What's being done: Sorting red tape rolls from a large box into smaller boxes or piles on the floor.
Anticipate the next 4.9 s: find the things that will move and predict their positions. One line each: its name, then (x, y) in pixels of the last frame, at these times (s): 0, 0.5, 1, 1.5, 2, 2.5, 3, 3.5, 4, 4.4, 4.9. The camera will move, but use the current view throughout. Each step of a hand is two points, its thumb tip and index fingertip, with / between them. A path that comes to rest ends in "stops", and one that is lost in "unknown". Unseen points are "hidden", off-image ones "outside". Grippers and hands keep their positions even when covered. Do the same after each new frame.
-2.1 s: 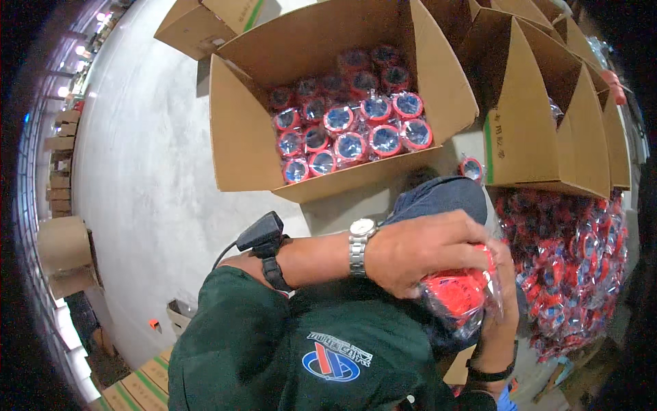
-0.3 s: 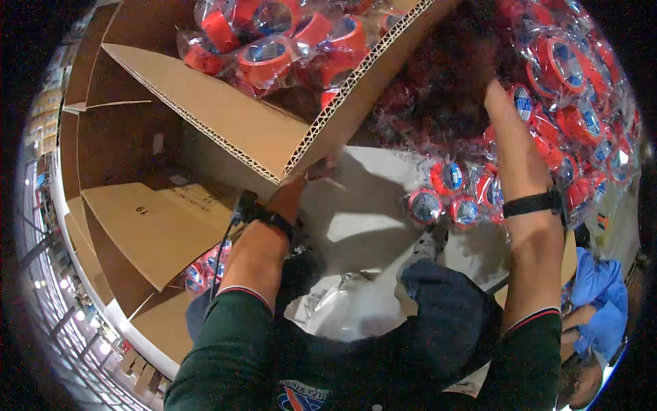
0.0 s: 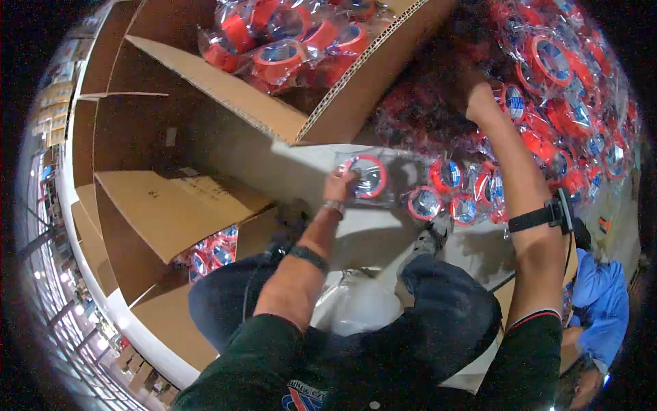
wrapped red tape roll: (364, 177) (436, 123) (387, 298) (233, 378) (264, 381) (200, 346) (165, 237) (172, 226) (172, 226) (172, 226) hidden
wrapped red tape roll: hidden (454, 136) (416, 334) (218, 389) (224, 391) (179, 342) hidden hidden hidden hidden hidden
wrapped red tape roll: hidden hidden hidden (195, 230) (195, 230) (195, 230) (195, 230) (195, 230) (196, 229) (209, 224) hidden
left hand: (374, 171)/(369, 171) (425, 141)/(428, 129) (355, 361)/(396, 265) (225, 381)/(180, 332) (251, 391)/(191, 377) (197, 347)/(164, 333) (177, 236)/(172, 238) (202, 218)/(205, 219) (208, 229)/(197, 232) (216, 228)/(203, 227) (181, 228)/(178, 223)
right hand: (468, 95)/(463, 79) (464, 176)/(466, 168) (456, 359)/(457, 351) outside outside (274, 328)/(282, 323) (548, 205)/(546, 213) (553, 203)/(552, 210) (520, 193)/(521, 205) (526, 202)/(528, 214) (509, 213)/(512, 219)

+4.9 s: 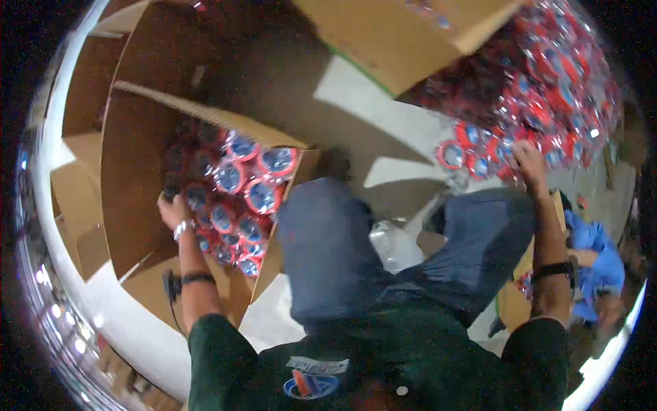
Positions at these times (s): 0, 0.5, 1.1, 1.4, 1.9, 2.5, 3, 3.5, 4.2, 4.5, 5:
wrapped red tape roll: (451, 155) (451, 155) (444, 166) (492, 148) (424, 324) (348, 328) (372, 395) (250, 241) hidden hidden hidden
wrapped red tape roll: (468, 135) (468, 135) (454, 154) (490, 133) (440, 283) (402, 351) (363, 402) hidden hidden hidden hidden
wrapped red tape roll: hidden hidden hidden hidden hidden hidden hidden hidden (523, 88) (523, 85) (526, 129)
left hand: (185, 187)/(180, 183) (427, 142)/(419, 119) (434, 162)/(431, 156) (476, 146)/(477, 128) (409, 335)/(424, 259) (345, 304)/(316, 257) (364, 378)/(369, 382) (257, 239)/(259, 241) (465, 124)/(449, 103) (467, 104)/(454, 87) (486, 121)/(479, 101)
right hand: (519, 151)/(519, 157) (478, 141)/(479, 146) (465, 148)/(462, 146) (494, 131)/(481, 126) (417, 247)/(403, 241) (388, 335)/(392, 338) (399, 325)/(397, 312) (541, 149)/(536, 152) (499, 98)/(500, 97) (499, 97)/(499, 88) (532, 131)/(532, 129)

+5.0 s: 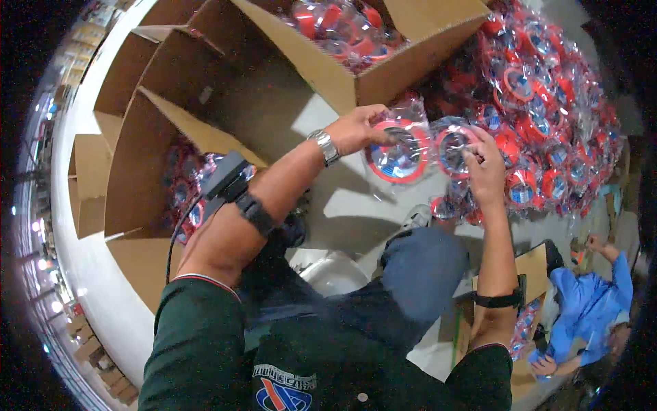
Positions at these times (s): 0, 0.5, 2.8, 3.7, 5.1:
wrapped red tape roll: (398, 151) (220, 276) hidden hidden hidden
wrapped red tape roll: hidden hidden (393, 156) (386, 148) (203, 312)
wrapped red tape roll: hidden hidden (421, 167) (442, 173) (217, 296)
left hand: (396, 140)/(396, 124) (213, 291)/(193, 220) (251, 179)/(257, 157) (376, 148)/(381, 144) (192, 306)/(184, 270)
right hand: (467, 152)/(469, 151) (260, 215)/(256, 208) (427, 173)/(431, 174) (452, 171)/(453, 171) (203, 316)/(203, 311)

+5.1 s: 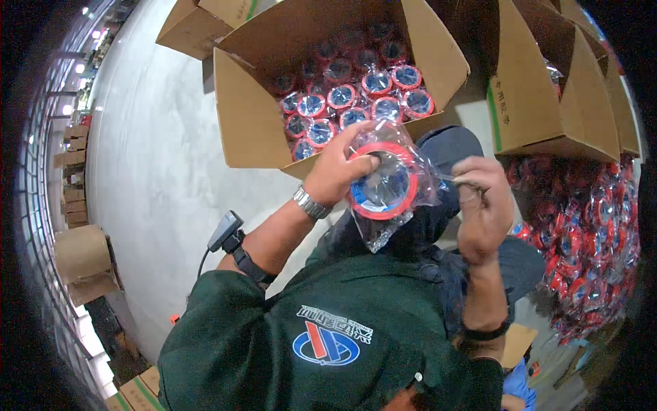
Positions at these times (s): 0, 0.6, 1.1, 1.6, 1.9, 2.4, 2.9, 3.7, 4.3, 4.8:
wrapped red tape roll: (383, 181) (439, 198) (403, 131) (295, 87) (306, 89) hidden hidden hidden hidden hidden
wrapped red tape roll: (400, 177) (459, 176) (421, 113) hidden hidden hidden hidden hidden hidden hidden
wrapped red tape roll: hidden hidden hidden hidden hidden hidden (505, 166) (523, 184) (475, 183) (448, 159)
wrapped red tape roll: hidden hidden hidden hidden hidden hidden hidden (562, 222) (486, 182) (453, 145)
left hand: (380, 166)/(376, 128) (433, 212)/(467, 148) (399, 134)/(407, 92) (294, 100)/(290, 96) (299, 83)/(288, 87) (513, 173)/(520, 157) (512, 178)/(514, 166) (527, 174)/(523, 173) (476, 176)/(477, 130) (429, 160)/(429, 101)
right hand: (462, 184)/(460, 180) (485, 171)/(483, 171) (465, 159)/(465, 158) (560, 215)/(559, 212) (550, 231)/(546, 238) (538, 197)/(539, 199) (537, 178)/(538, 166) (568, 235)/(565, 232) (510, 198)/(504, 191) (467, 180)/(472, 181)

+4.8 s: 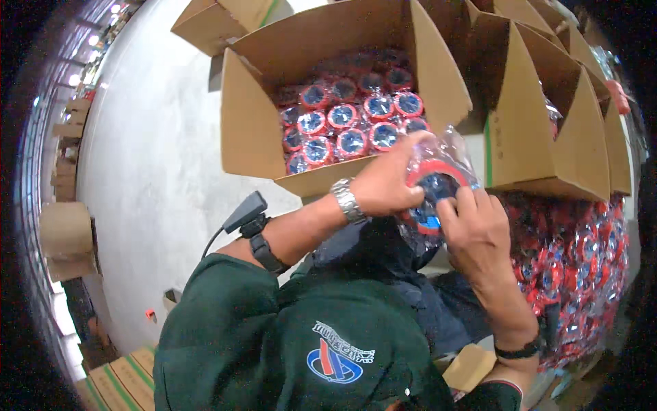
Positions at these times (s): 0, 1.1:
wrapped red tape roll: (437, 193) (299, 78)
left hand: (419, 192)/(426, 135) (289, 82)/(277, 73)
right hand: (453, 214)/(457, 217) (547, 211)/(544, 217)

